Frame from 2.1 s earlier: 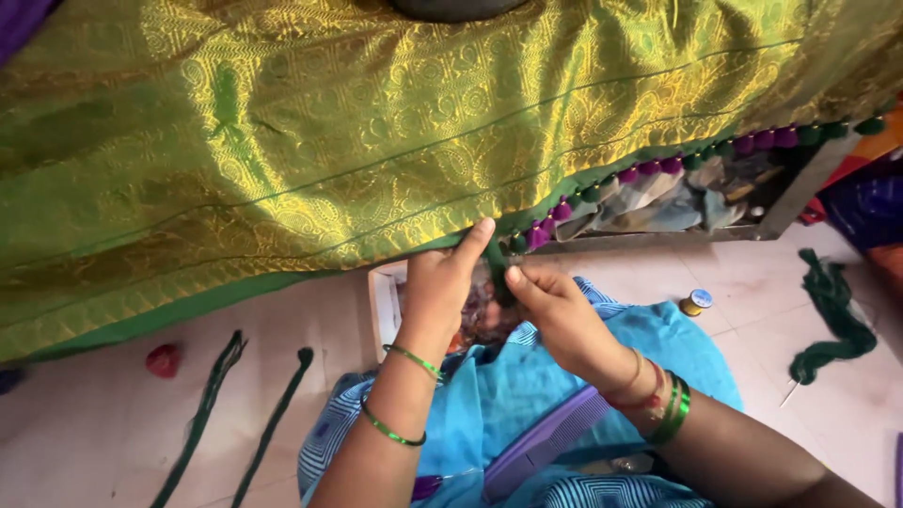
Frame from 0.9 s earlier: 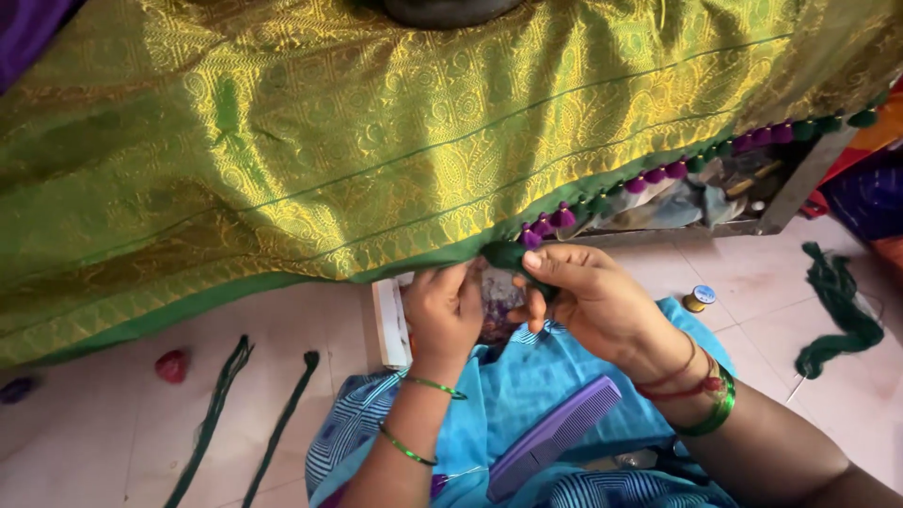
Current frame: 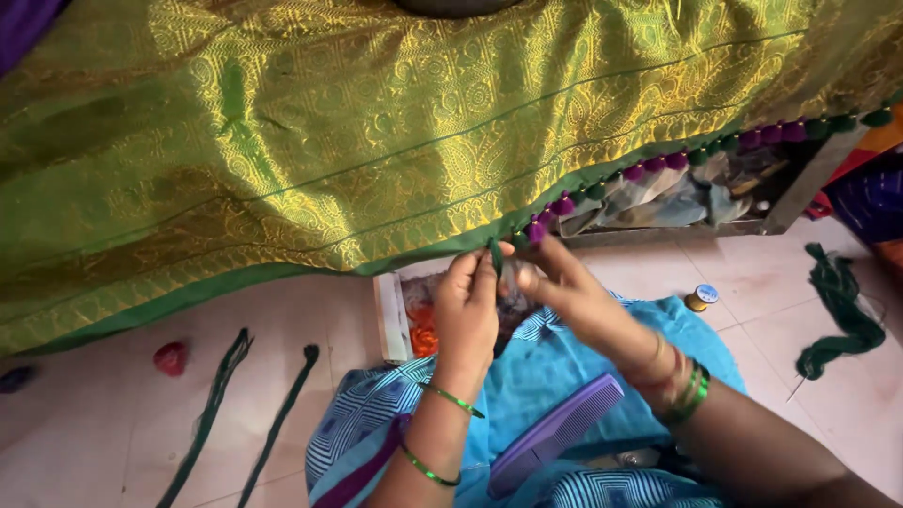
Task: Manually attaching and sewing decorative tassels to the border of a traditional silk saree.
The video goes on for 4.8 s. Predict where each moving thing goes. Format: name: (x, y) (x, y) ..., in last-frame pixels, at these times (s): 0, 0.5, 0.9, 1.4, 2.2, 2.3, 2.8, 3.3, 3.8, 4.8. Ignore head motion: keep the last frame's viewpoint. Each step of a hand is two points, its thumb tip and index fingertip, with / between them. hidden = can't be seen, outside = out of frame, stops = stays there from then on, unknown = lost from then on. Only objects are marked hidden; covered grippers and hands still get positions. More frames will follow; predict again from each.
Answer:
green and gold silk saree: (409, 141) (402, 131) (421, 135) (446, 138) (452, 154) (459, 155) (458, 149) (419, 144) (397, 142) (397, 142)
short green thread bundle with needle: (497, 260) (492, 250) (509, 265) (507, 251) (496, 269) (486, 266) (510, 269) (510, 267) (512, 272) (498, 272)
thin gold thread: hidden hidden hidden hidden (665, 93) (670, 96) (619, 177) (562, 249) (522, 266) (514, 244)
left hand: (492, 256)/(509, 250) (479, 227)/(490, 247) (501, 253)/(494, 251) (496, 237)/(505, 235) (483, 240)/(482, 233) (487, 242)/(484, 236) (504, 242)/(505, 235) (486, 236)/(493, 241) (492, 240)/(501, 240) (504, 242)/(500, 263)
right hand: (515, 266)/(499, 252) (493, 249)/(485, 261) (502, 220)/(487, 216) (509, 262)/(501, 282) (668, 113)/(671, 109) (676, 123)/(673, 117) (619, 211)/(623, 203) (671, 253)/(659, 251) (544, 274)/(521, 249) (535, 241)/(522, 234)

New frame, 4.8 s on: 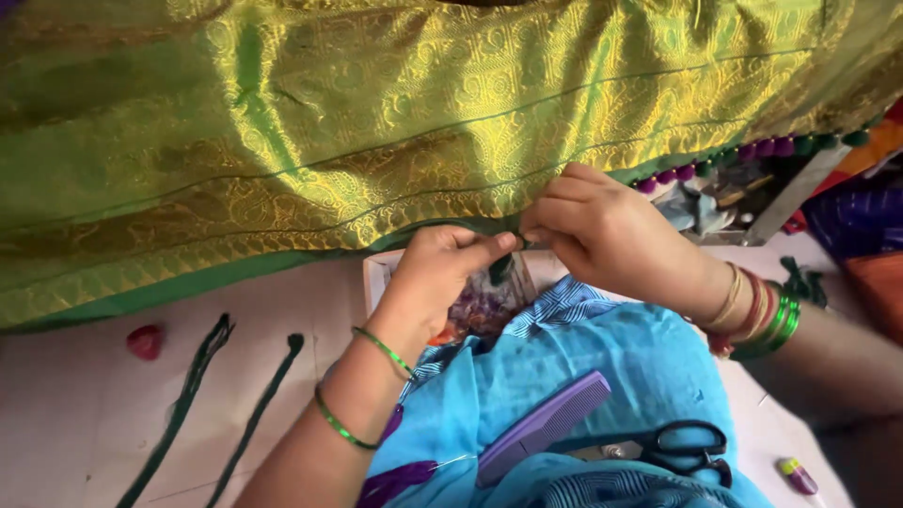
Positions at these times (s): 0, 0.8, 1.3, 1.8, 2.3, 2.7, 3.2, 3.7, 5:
short green thread bundle with needle: (499, 267) (481, 271) (470, 274) (438, 264) (452, 265) (478, 246) (478, 247) (478, 248) (497, 241)
thin gold thread: (521, 238) (462, 226) (480, 227) (483, 234) (486, 242) (488, 248) (491, 242) (495, 236) (510, 240)
left hand: (507, 236)/(502, 258) (467, 235)/(470, 229) (476, 239)/(481, 238) (465, 247)/(463, 240) (480, 250)/(471, 247) (471, 250)/(468, 241) (472, 244)/(467, 233) (491, 244)/(476, 241) (496, 246)/(495, 236)
right hand: (546, 235)/(533, 228) (456, 226)/(448, 215) (476, 230)/(462, 205) (491, 250)/(460, 242) (470, 233)/(462, 216) (527, 262)/(506, 256) (460, 219)/(442, 203) (499, 226)/(498, 232) (527, 248)/(520, 239)

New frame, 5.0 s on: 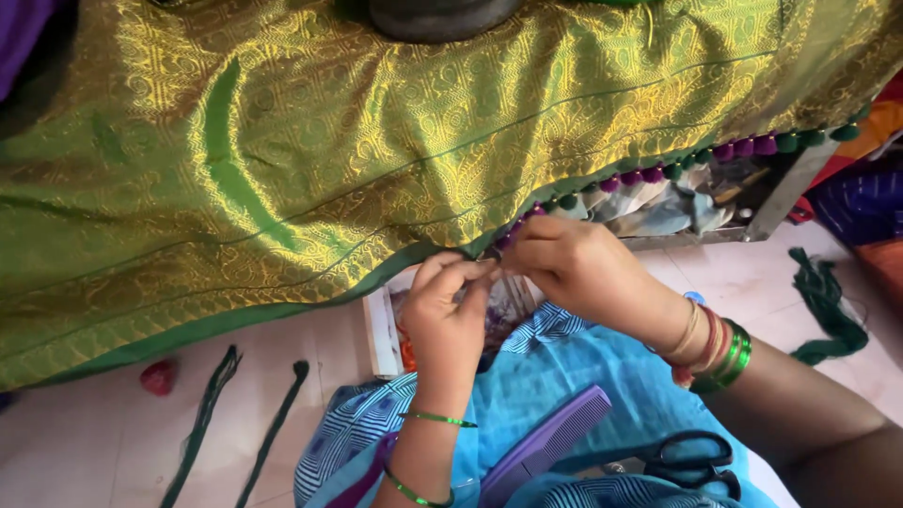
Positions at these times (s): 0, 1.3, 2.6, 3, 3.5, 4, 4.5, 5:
short green thread bundle with needle: (480, 268) (487, 258) (504, 270) stops
thin gold thread: (498, 264) (485, 249) (472, 264) (473, 259) (483, 260) (480, 258) (484, 261) (489, 261)
left hand: (485, 270)/(484, 261) (482, 290)/(479, 284) (462, 283)/(427, 275) (458, 322)/(445, 315) (470, 275)/(466, 262) (456, 259)/(452, 268) (486, 266)/(484, 258) (467, 263)/(456, 264)
right hand: (516, 271)/(508, 262) (495, 237)/(493, 227) (505, 267)/(501, 258) (501, 263)/(500, 252) (508, 262)/(502, 253) (526, 263)/(504, 254) (505, 252)/(498, 246) (490, 265)/(470, 250)

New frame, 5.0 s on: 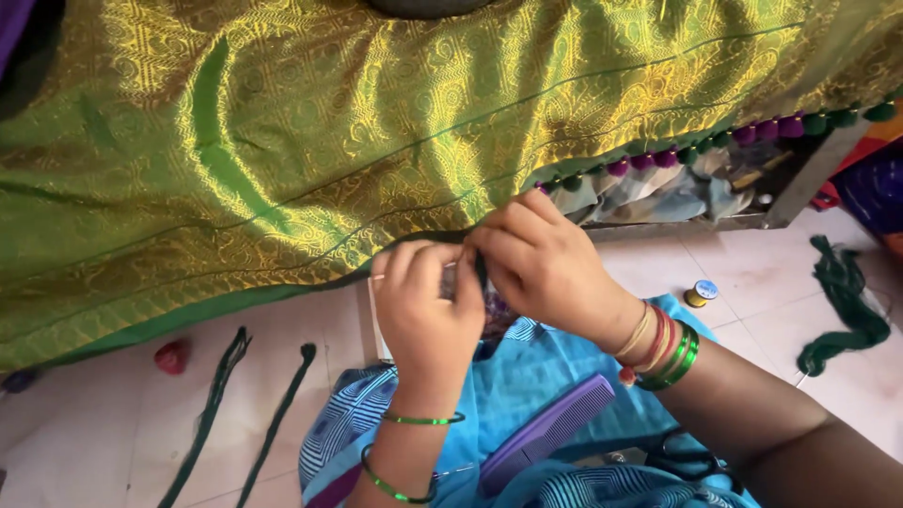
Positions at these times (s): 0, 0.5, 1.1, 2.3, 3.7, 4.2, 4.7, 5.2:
green and gold silk saree: (402, 138) (402, 138) (402, 138) (402, 138) (353, 164) stops
short green thread bundle with needle: (492, 256) (488, 253) (481, 272) (484, 273) (451, 291) (462, 284) (465, 297) (437, 305)
black-handled scissors: (655, 454) (655, 454) (655, 454) (727, 458) (634, 334) (648, 287) (559, 259) (628, 295)
thin gold thread: (489, 249) (494, 250) (488, 261) (469, 242) hidden hidden hidden hidden
left hand: (467, 251)/(456, 252) (486, 261)/(480, 260) (468, 280)/(463, 283) (461, 261)/(465, 266) (426, 255)/(422, 242) (467, 250)/(476, 245) (473, 260)/(488, 255) (447, 274)/(458, 272)
right hand: (490, 253)/(470, 238) (512, 246)/(510, 244) (511, 275)/(517, 274) outside/(771, 493) (663, 387)/(670, 366) (673, 340)/(680, 297) (608, 313)/(608, 245) (672, 340)/(671, 301)

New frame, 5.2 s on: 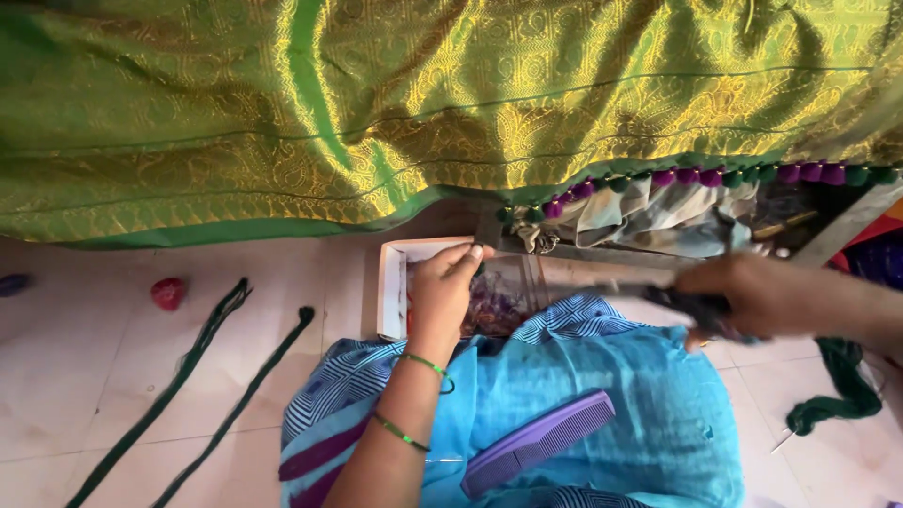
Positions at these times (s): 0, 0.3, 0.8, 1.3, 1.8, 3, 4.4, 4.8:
green and gold silk saree: (423, 110) (423, 110) (423, 110) (477, 128) (474, 129) (446, 135) (452, 132) (459, 133)
short green thread bundle with needle: (478, 265) (490, 273) (494, 280) (524, 290) (564, 303) (519, 300) (520, 298) (535, 287)
black-handled scissors: (660, 295) (670, 445) hidden hidden hidden hidden hidden hidden
left hand: (478, 249)/(488, 251) (476, 250)/(491, 255) (473, 253)/(488, 254) (535, 237)/(545, 226) (584, 313)/(577, 268) (513, 259)/(519, 262) (505, 246)/(519, 268) (531, 253)/(531, 239)
right hand: (691, 350)/(694, 313) (732, 474)/(707, 443) (530, 317)/(518, 315) (600, 280)/(607, 275) (580, 297)/(585, 288) (540, 263)/(532, 264) (529, 257)/(523, 253) (571, 239)/(574, 202)

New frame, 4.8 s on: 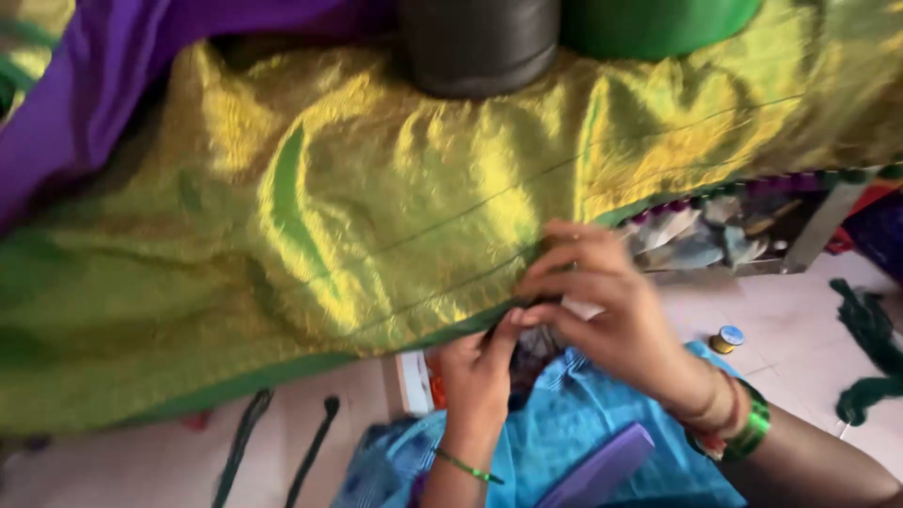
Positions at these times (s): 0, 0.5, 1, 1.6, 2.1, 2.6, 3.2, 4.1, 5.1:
short green thread bundle with needle: (522, 353) (505, 321) (519, 319) (505, 309) (506, 323) (501, 310) (503, 307) (494, 326) (485, 319)
left hand: (516, 310)/(514, 295) (492, 296)/(507, 294) (498, 302)/(511, 308) (491, 292)/(510, 291) (487, 316)/(493, 296) (495, 306)/(510, 307) (490, 288)/(495, 291) (488, 314)/(500, 301) (484, 299)/(486, 292)
right hand: (546, 298)/(539, 266) (523, 292)/(524, 284) (540, 252)/(547, 255) (548, 247)/(553, 249) (583, 325)/(590, 308) (548, 325)/(546, 315) (509, 305)/(490, 303) (507, 359)/(503, 370) (496, 292)/(475, 293)

